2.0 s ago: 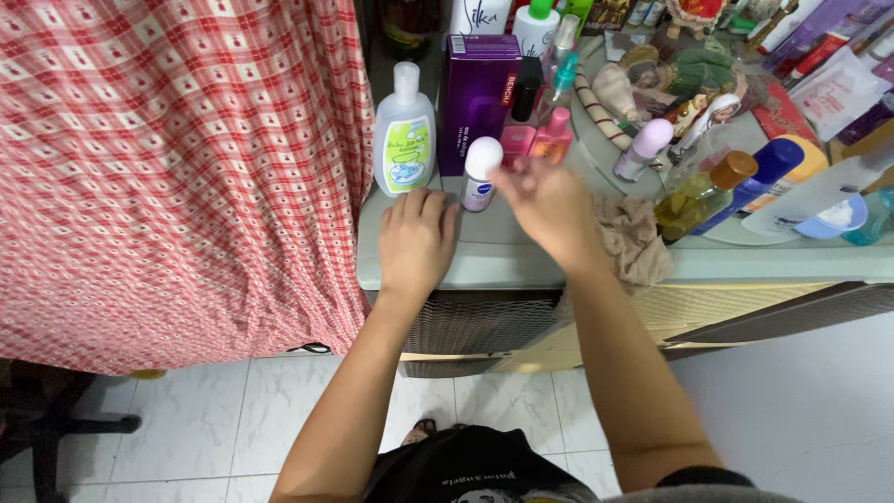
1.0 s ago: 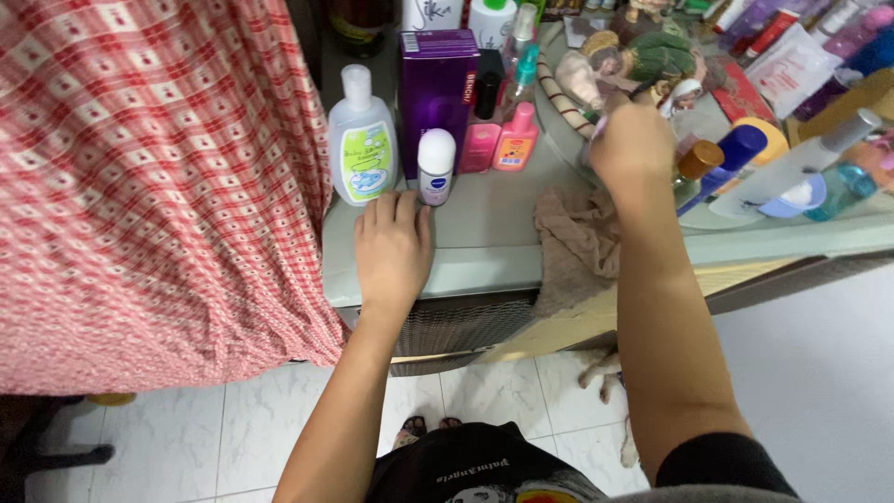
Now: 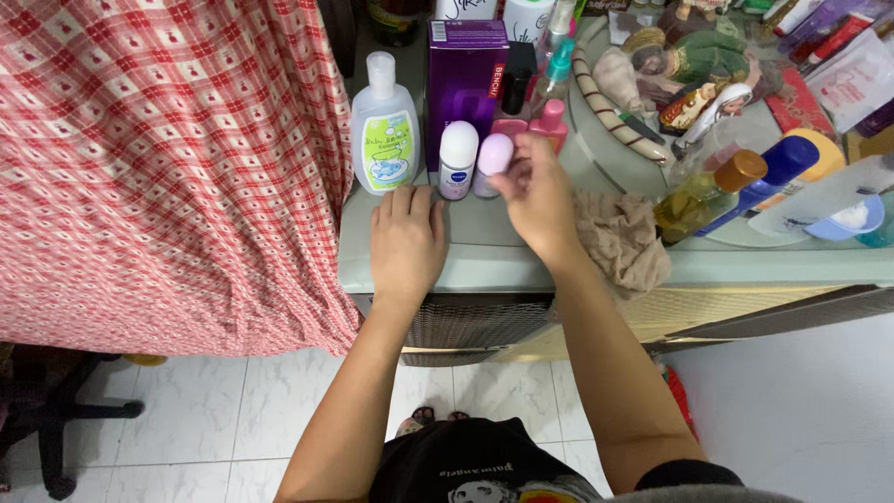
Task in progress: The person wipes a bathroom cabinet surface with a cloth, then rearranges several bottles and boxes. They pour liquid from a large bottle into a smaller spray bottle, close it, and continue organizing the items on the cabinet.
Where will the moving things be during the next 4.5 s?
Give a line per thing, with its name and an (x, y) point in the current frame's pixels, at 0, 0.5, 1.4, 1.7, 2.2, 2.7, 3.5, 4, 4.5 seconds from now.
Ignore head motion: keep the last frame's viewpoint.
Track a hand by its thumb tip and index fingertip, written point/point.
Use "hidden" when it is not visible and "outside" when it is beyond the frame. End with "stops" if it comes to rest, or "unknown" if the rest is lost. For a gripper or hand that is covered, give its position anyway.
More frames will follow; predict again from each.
yellow bottle with amber cap: (705, 196) (705, 196) (705, 196) (717, 200) (731, 147) (598, 59) (621, 43) stops
dark blue spray can: (760, 180) (760, 180) (760, 180) (760, 180) (760, 180) (760, 180) (760, 180) (776, 195) (704, 115)
left hand: (440, 203)/(430, 192) (444, 203)/(433, 190) (495, 208)/(487, 190) (555, 227)/(550, 209) (543, 225)/(536, 210) (536, 219)/(528, 204) (534, 224)/(526, 209) stops
right hand: (486, 178)/(512, 139) (483, 189)/(502, 156) (799, 208)/(827, 200) (724, 190)/(779, 157) (730, 111)/(780, 101) (590, 26)/(613, 14) (817, 138)/(841, 105) (787, 180)/(828, 144) (733, 96)/(765, 58)

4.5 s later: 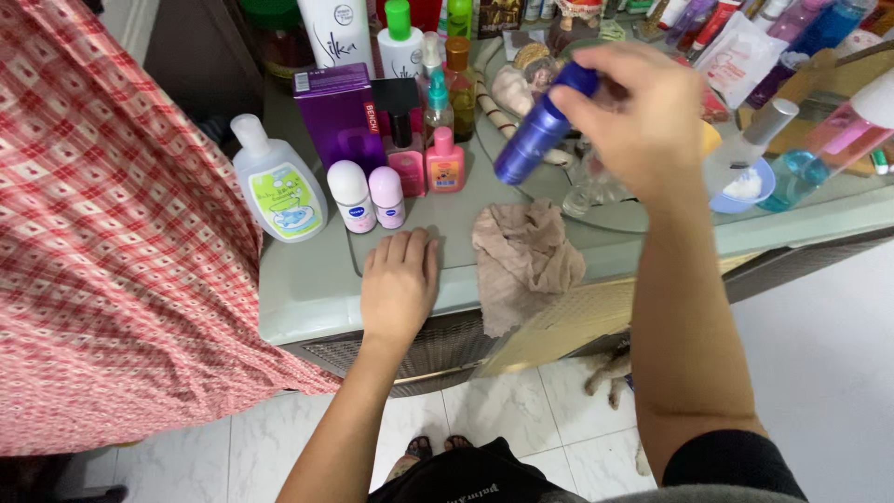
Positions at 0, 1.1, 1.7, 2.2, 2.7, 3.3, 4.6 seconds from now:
dark blue spray can: (545, 123) (468, 98) stops
frosted perfume bottle with silver cap: (736, 154) (736, 154) (720, 165) (746, 193) (426, 165) stops
left hand: (432, 245)/(423, 237) (431, 243)/(423, 234) (431, 240)/(423, 230) (398, 243)/(387, 235) (382, 238)/(373, 233) (383, 240)/(373, 232) (431, 184)/(399, 138)
right hand: (566, 102)/(583, 64) (552, 98)/(567, 68) (684, 176)/(739, 146) (705, 205)/(757, 183) (404, 189)/(438, 151) (409, 182)/(445, 140) (456, 123)/(451, 100)

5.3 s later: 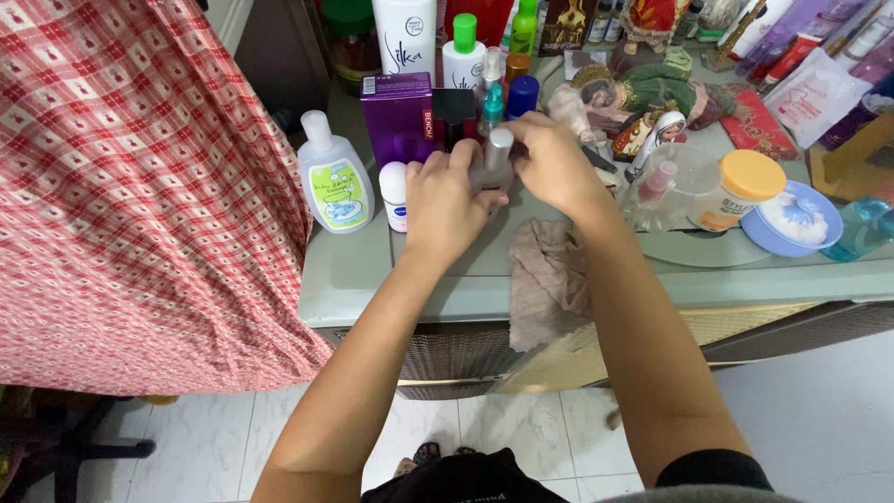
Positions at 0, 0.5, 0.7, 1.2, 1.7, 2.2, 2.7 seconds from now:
frosted perfume bottle with silver cap: (487, 175) (452, 215) (440, 213) (470, 179) (492, 145) (469, 137) (458, 142)
small pink bottle with orange label: (512, 167) (523, 162) (533, 142) stops
pink perfume bottle with black cap: (453, 138) (453, 138) (455, 166) (507, 186) (526, 194) (508, 188) (476, 185)
left hand: (503, 203)/(477, 157) (467, 226)/(437, 177) (455, 226)/(423, 179) (482, 199)/(458, 142) (492, 164)/(475, 126) (446, 164)/(440, 114) (417, 219)/(393, 183)
right hand: (519, 156)/(499, 134) (516, 147)/(518, 122) (467, 166)/(477, 145) (513, 180)/(525, 162) (535, 192)/(545, 169) (514, 193)/(529, 163) (478, 200)/(499, 154)

